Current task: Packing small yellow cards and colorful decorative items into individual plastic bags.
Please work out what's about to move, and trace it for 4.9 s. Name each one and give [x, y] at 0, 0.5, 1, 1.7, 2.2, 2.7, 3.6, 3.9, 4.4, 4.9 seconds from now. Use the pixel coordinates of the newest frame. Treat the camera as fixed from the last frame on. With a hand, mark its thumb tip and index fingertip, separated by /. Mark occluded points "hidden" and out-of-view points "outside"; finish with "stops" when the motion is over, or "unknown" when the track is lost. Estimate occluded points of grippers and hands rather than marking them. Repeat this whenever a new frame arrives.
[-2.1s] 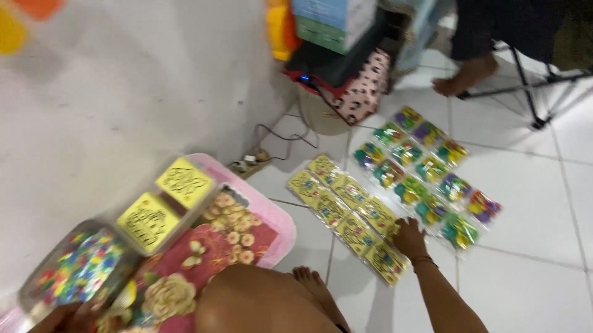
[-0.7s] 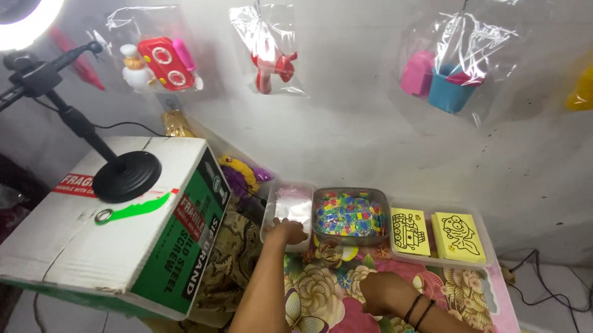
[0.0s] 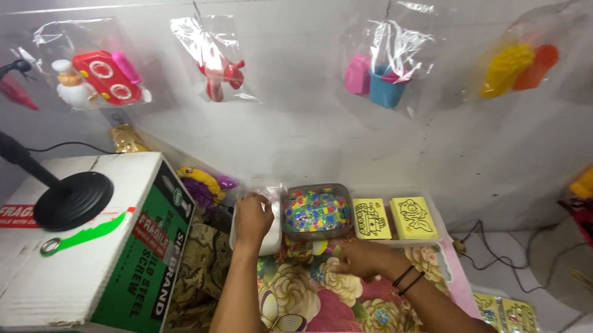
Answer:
clear plastic bag: [263, 211] hidden hidden [330, 223] [322, 216] [319, 204] [317, 215] [315, 211] [316, 210] [324, 222]
left hand: [266, 207]/[268, 207] [285, 238]/[286, 233] [302, 232]/[308, 228] [311, 243]/[318, 248] [295, 229]/[297, 215] [294, 201]/[327, 221] [311, 216]/[314, 219] [303, 211]/[303, 218] [304, 209]/[304, 221] [317, 219]/[318, 228]
right hand: [337, 272]/[351, 272] [335, 260]/[335, 258] [342, 232]/[350, 250] [353, 211]/[355, 209] [360, 210]/[367, 189] [352, 219]/[361, 210] [356, 212]/[354, 212] [362, 207]/[356, 213] [365, 206]/[358, 211] [362, 212]/[343, 208]

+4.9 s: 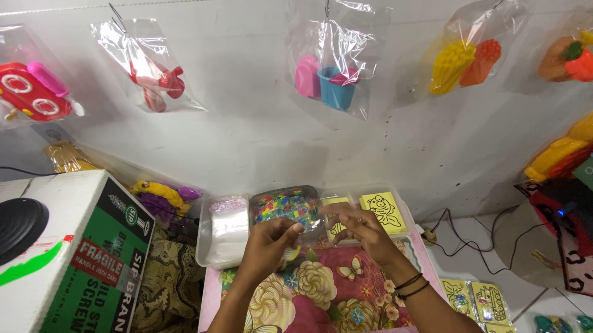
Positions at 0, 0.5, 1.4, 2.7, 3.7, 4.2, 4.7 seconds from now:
clear plastic bag: [306, 229] [301, 230] [299, 226] [283, 213] [291, 230] [295, 224] [290, 218]
yellow card with fish drawing: [384, 212] [384, 212] [384, 212] [384, 212] [384, 212] [381, 201] [344, 194]
left hand: [299, 227]/[301, 236] [286, 215]/[303, 226] [277, 210]/[305, 232] [277, 216]/[280, 222] [281, 225]/[280, 230] [279, 222]/[278, 228] [273, 220]/[275, 224]
right hand: [341, 217]/[324, 214] [346, 208]/[322, 212] [356, 203]/[327, 209] [367, 191]/[352, 201] [372, 223]/[374, 214] [376, 215]/[376, 213] [367, 197]/[361, 194]

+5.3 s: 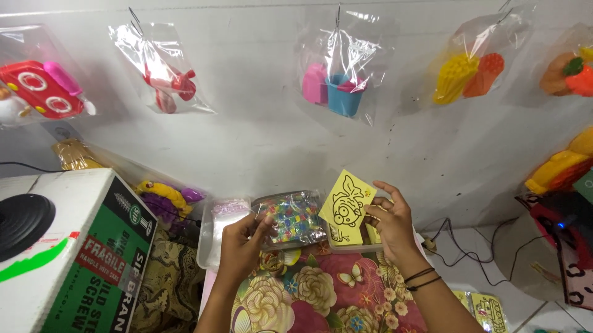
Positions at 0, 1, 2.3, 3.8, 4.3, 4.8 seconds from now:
yellow card with fish drawing: [347, 203] [349, 198] [323, 195] [275, 213] [277, 214] [282, 212]
left hand: [272, 220]/[275, 226] [283, 223]/[285, 226] [292, 226]/[293, 210] [293, 232]/[290, 219] [292, 231]/[288, 220] [289, 222]/[296, 225]
right hand: [368, 209]/[373, 183] [376, 205]/[376, 195] [365, 208]/[364, 204] [342, 224]/[330, 219] [364, 209]/[349, 208] [337, 228]/[331, 201]

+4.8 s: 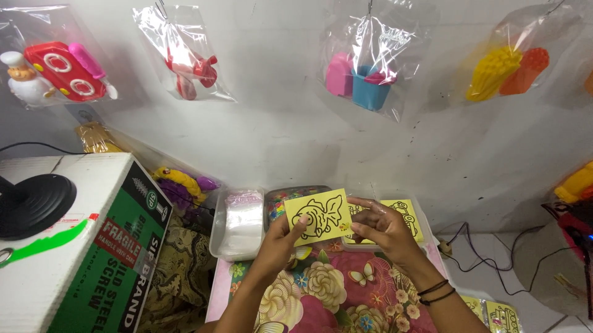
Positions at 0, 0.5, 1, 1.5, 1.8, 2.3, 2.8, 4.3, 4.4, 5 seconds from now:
clear plastic bag: [317, 220] [314, 222] [314, 223] [316, 224] [316, 224] [312, 223] [295, 219] stops
yellow card with fish drawing: [318, 216] [315, 219] [315, 219] [317, 221] [317, 220] [312, 219] [293, 213] stops
left hand: [304, 220]/[310, 223] [302, 219]/[308, 214] [302, 221]/[305, 214] [303, 222]/[305, 214] [303, 223]/[305, 214] [297, 221]/[300, 213] [276, 214]/[280, 203] stops
right hand: [354, 229]/[348, 201] [351, 232]/[345, 202] [350, 233]/[345, 205] [351, 230]/[346, 203] [353, 229]/[347, 202] [353, 229]/[346, 207] [355, 217]/[351, 214] [286, 273]/[291, 259] [290, 267]/[291, 258] [298, 259]/[295, 259]

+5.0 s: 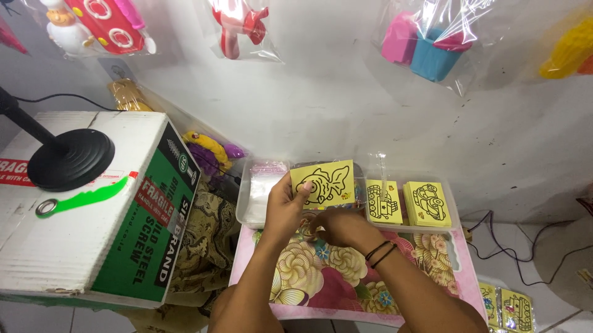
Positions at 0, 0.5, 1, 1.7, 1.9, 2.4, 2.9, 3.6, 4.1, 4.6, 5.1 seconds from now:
clear plastic bag: [323, 190] [323, 191] [324, 190] [330, 193] [334, 193] [333, 193] [331, 193] [342, 206] [356, 218] [358, 223] [354, 220]
yellow card with fish drawing: [323, 185] [323, 185] [324, 185] [330, 188] [333, 188] [333, 188] [331, 190] [341, 206] [355, 220] [358, 225] [353, 222]
left hand: [307, 185]/[312, 174] [307, 186]/[313, 174] [309, 186]/[314, 175] [315, 187]/[319, 178] [319, 189]/[324, 178] [318, 188]/[322, 177] [316, 188]/[318, 177] [326, 200]/[326, 191] [342, 206]/[342, 206] [350, 210]/[348, 212] [347, 207]/[342, 208]
right hand: [320, 234]/[316, 234] [321, 230]/[319, 231] [344, 214]/[353, 219] [379, 251]/[379, 251] [381, 254]/[383, 254] [378, 253]/[380, 257] [396, 208]/[386, 203] [410, 196]/[409, 190] [395, 203]/[390, 195] [377, 215]/[374, 205] [387, 210]/[386, 202]

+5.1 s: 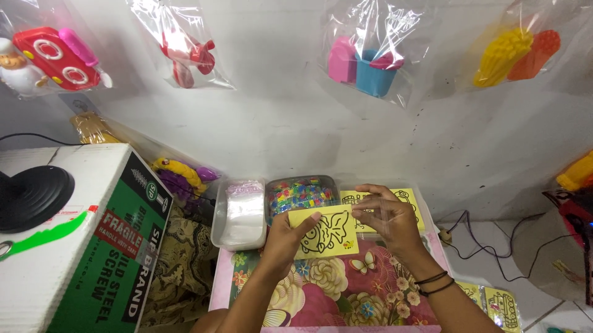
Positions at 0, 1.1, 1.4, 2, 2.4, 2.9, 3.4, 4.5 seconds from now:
clear plastic bag: [324, 230] [329, 239] [331, 240] [331, 241] [332, 240] stops
yellow card with fish drawing: [324, 232] [329, 241] [331, 242] [331, 243] [332, 241] [332, 239] stops
left hand: [316, 218]/[313, 219] [325, 226]/[328, 226] [328, 227]/[328, 227] [328, 227]/[328, 227] [330, 228]/[330, 226] [328, 227]/[329, 227] [326, 233]/[329, 231] [325, 231]/[330, 227]
right hand: [354, 217]/[353, 210] [353, 224]/[349, 221] [346, 225]/[352, 227] [345, 226]/[343, 226] [340, 223]/[341, 225] [341, 220]/[342, 224] [346, 216]/[347, 223] [347, 217]/[345, 225]

